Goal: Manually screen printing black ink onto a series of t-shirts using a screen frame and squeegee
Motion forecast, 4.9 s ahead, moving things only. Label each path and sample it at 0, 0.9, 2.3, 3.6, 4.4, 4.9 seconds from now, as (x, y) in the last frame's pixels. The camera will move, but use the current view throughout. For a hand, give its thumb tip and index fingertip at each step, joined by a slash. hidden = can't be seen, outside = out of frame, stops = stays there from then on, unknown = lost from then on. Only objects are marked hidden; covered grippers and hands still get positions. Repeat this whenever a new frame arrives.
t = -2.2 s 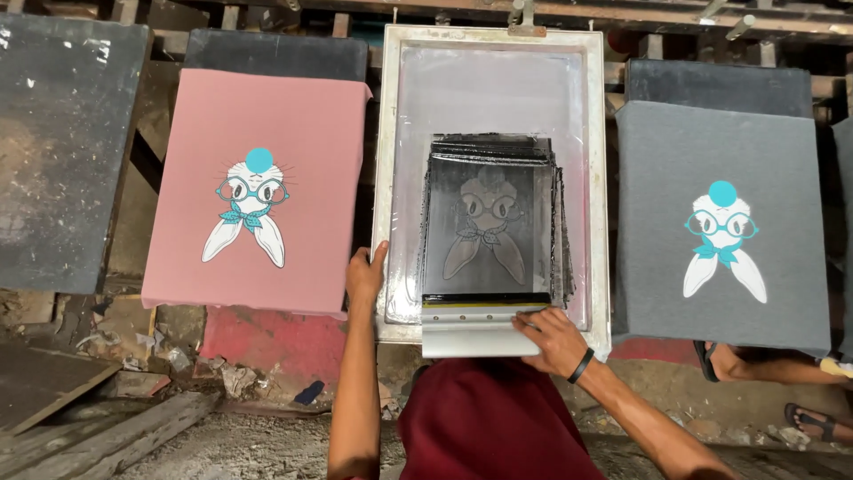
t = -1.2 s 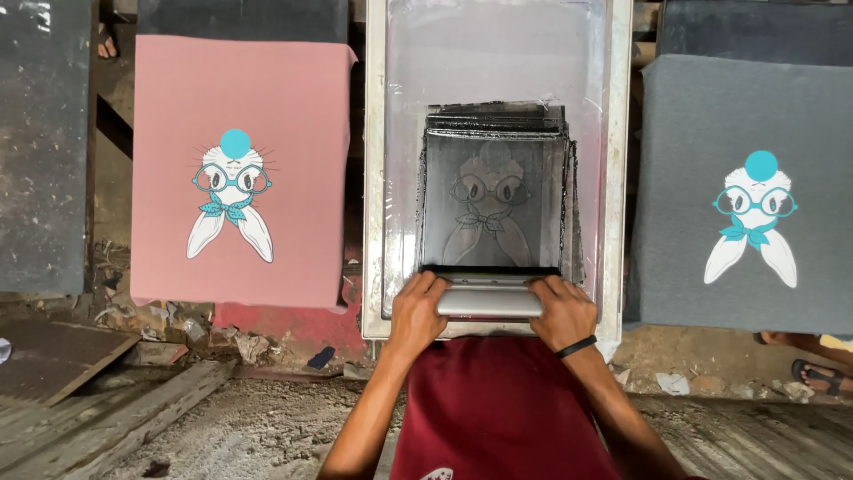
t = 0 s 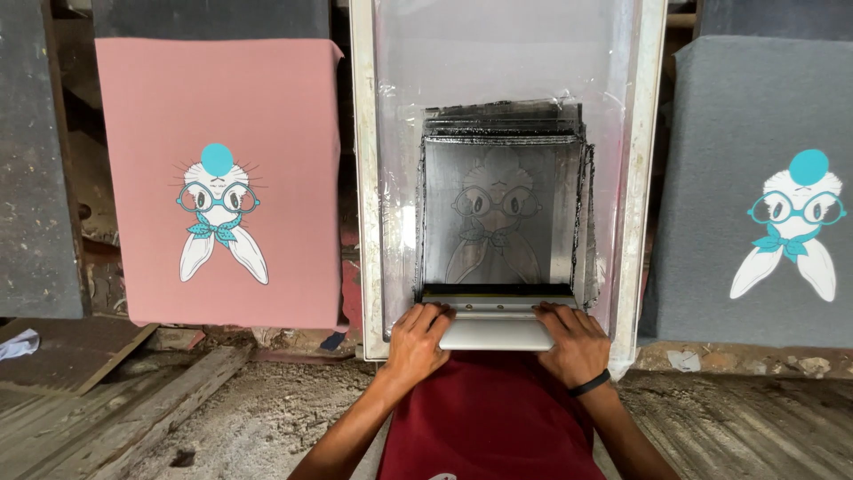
metal-handled squeegee: (496, 323) (491, 309) (640, 221) (641, 220) (640, 221) (647, 225)
left hand: (442, 327)/(446, 325) (460, 358)/(434, 294) (389, 270)/(372, 267) (393, 268)/(375, 271) stops
right hand: (548, 327)/(536, 314) (546, 324)/(542, 311) (610, 260)/(622, 257) (619, 255)/(626, 255) stops

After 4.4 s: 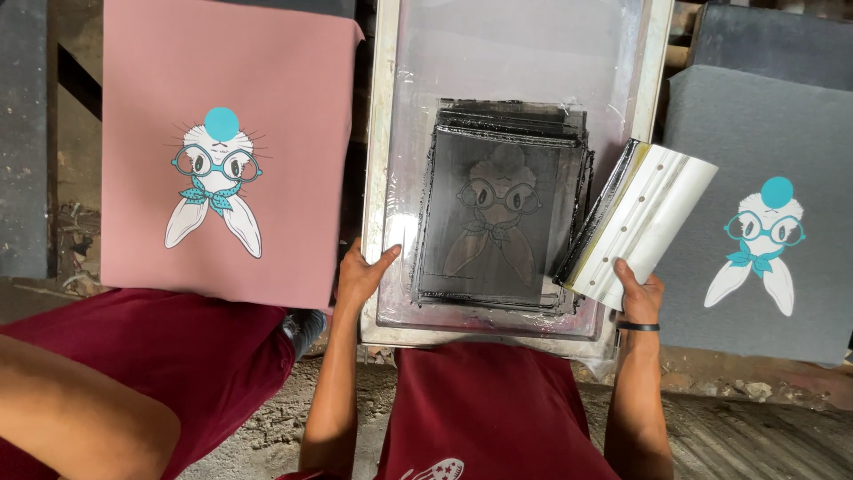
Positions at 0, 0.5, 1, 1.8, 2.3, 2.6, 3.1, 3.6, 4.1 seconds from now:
metal-handled squeegee: (637, 224) (644, 229) (642, 229) (527, 142) (507, 241) (497, 317) (509, 209) (503, 252) (504, 228)
left hand: (391, 250)/(371, 254) (393, 251)/(372, 256) (393, 250)/(371, 254) (471, 153)/(476, 131) (449, 252)/(459, 242) (441, 327)/(448, 321) (455, 223)/(461, 211) (448, 260)/(453, 248) (453, 235)/(455, 230)
right hand: (616, 256)/(622, 256) (616, 258)/(622, 260) (615, 260)/(621, 260) (567, 158)/(578, 143) (548, 248)/(545, 246) (538, 317)/(537, 320) (547, 227)/(546, 215) (552, 264)/(551, 259) (549, 239)/(550, 239)

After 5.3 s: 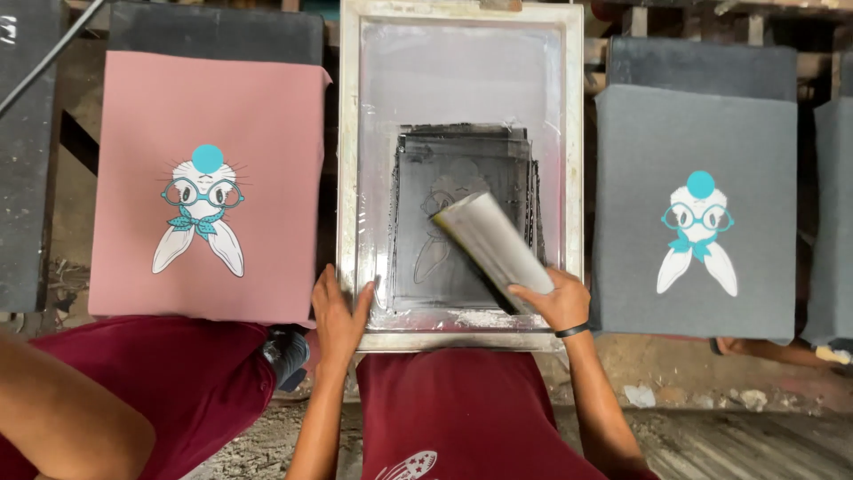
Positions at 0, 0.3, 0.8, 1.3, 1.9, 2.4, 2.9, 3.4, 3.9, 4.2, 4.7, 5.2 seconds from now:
white screen printing frame: (461, 173) (455, 169) (538, 185) (556, 185) (504, 178) (527, 157) (527, 170) (513, 169) stops
metal-handled squeegee: (490, 251) (549, 216) (619, 287) (639, 280) (615, 215) (638, 201) (629, 208) (522, 158) (525, 296) (525, 164) (528, 274) (527, 194)
left hand: (372, 287)/(331, 268) (344, 270)/(334, 277) (349, 279)/(349, 273) (389, 267)/(380, 265) (401, 267)/(384, 277) (412, 267)/(409, 277) (419, 248)/(384, 240) (478, 163)/(478, 151) (475, 313)/(476, 299) (480, 167)/(483, 158) (474, 288)/(479, 272) (483, 200)/(486, 194)
right hand: (511, 291)/(536, 285) (538, 244)/(559, 239) (569, 305)/(594, 312) (614, 286)/(634, 301) (620, 243)/(639, 225) (627, 235)/(637, 246) (621, 249)/(640, 227) (555, 169)/(566, 158) (563, 303)/(567, 295) (563, 175)/(566, 166) (582, 278)/(569, 269) (565, 206)/(569, 198)

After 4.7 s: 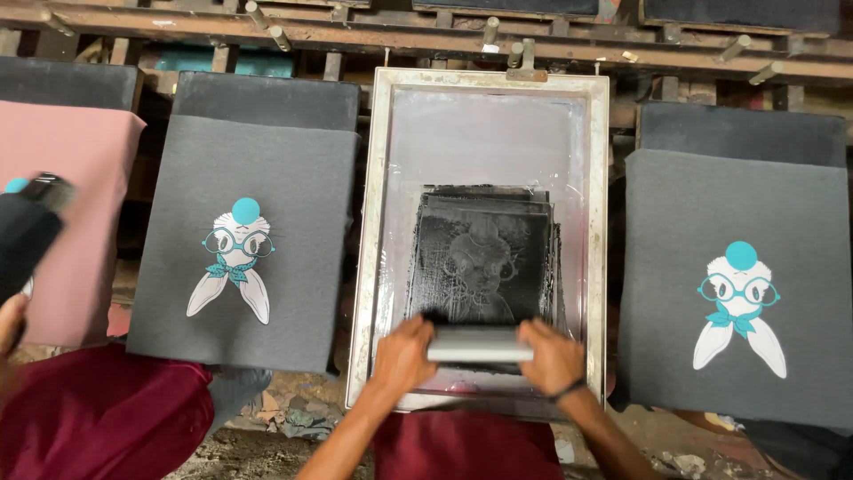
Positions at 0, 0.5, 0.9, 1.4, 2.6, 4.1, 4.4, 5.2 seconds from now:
white screen printing frame: (485, 233) (485, 233) (485, 233) (485, 233) (482, 249) (588, 245) stops
metal-handled squeegee: (480, 347) (481, 267) (469, 334) (469, 391) (581, 295) (683, 296) (589, 278) (532, 311)
left hand: (423, 357)/(427, 343) (434, 271)/(436, 267) (419, 341)/(420, 341) (421, 397)/(419, 399) (428, 341)/(421, 356) (492, 302)/(458, 283) (556, 303)/(558, 242) (541, 366)/(518, 358)
right hand: (537, 354)/(523, 345) (524, 279)/(525, 273) (513, 345)/(511, 342) (512, 388)/(513, 395) (578, 342)/(592, 326) (677, 334)/(692, 316) (633, 297)/(638, 283) (540, 251)/(528, 259)

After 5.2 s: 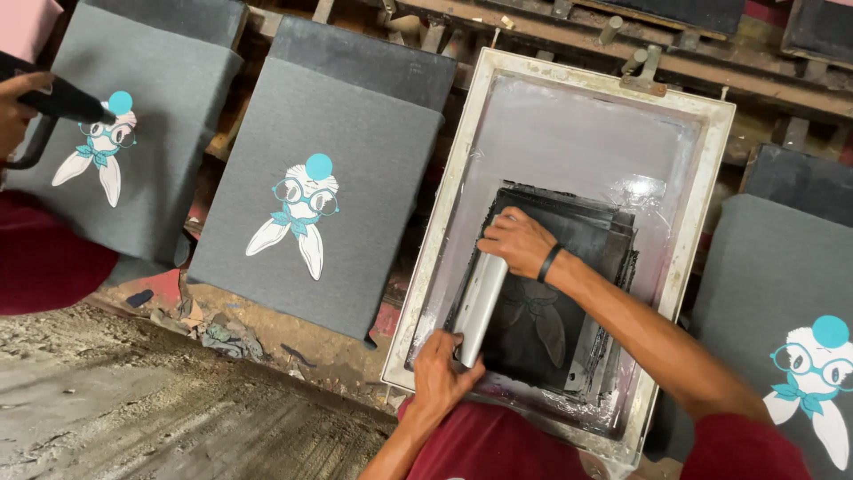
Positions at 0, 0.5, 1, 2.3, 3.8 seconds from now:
metal-handled squeegee: (482, 301) (497, 282) (588, 327) (533, 302) (524, 333)
left hand: (476, 356)/(457, 343) (485, 333)/(471, 314) (597, 275)/(602, 278) (477, 308)/(484, 289) (468, 334)/(473, 322)
right hand: (507, 246)/(492, 250) (536, 232)/(521, 229) (561, 383)/(584, 376) (571, 325)/(575, 309) (568, 352)/(570, 349)

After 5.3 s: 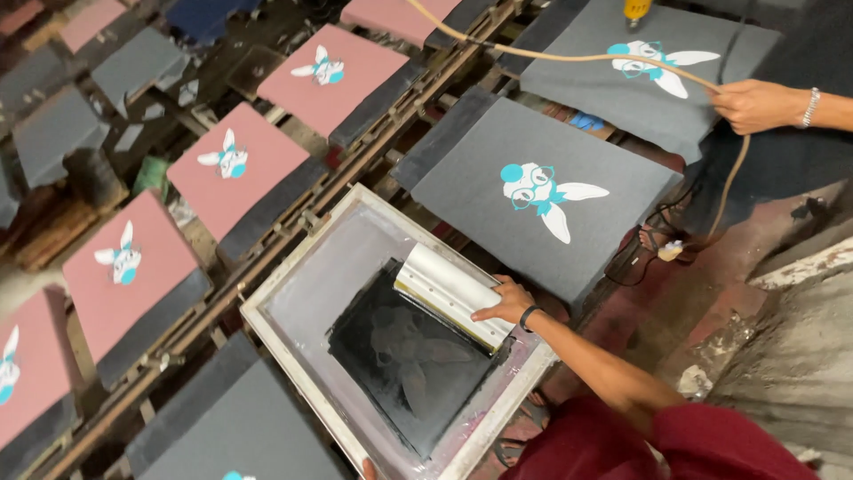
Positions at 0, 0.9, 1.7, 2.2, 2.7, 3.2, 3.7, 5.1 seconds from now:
white screen printing frame: (393, 333) (486, 260) (466, 262) (454, 263) (438, 261) stops
metal-handled squeegee: (453, 296) (548, 218) (529, 215) (537, 219) (495, 288) (465, 279) (548, 340) (535, 334)
left hand: (354, 442)/(365, 461) (477, 382)/(491, 401) (456, 373)/(459, 386) (444, 390)/(445, 401) (465, 328)/(456, 315) (448, 324)/(440, 311) (529, 390)/(524, 379) (514, 379)/(509, 372)
right hand: (472, 318)/(494, 289) (574, 228)/(570, 214) (552, 230)/(548, 215) (565, 242)/(566, 229) (526, 272)/(506, 261) (492, 255)/(483, 253) (573, 309)/(573, 311) (566, 306)/(562, 304)

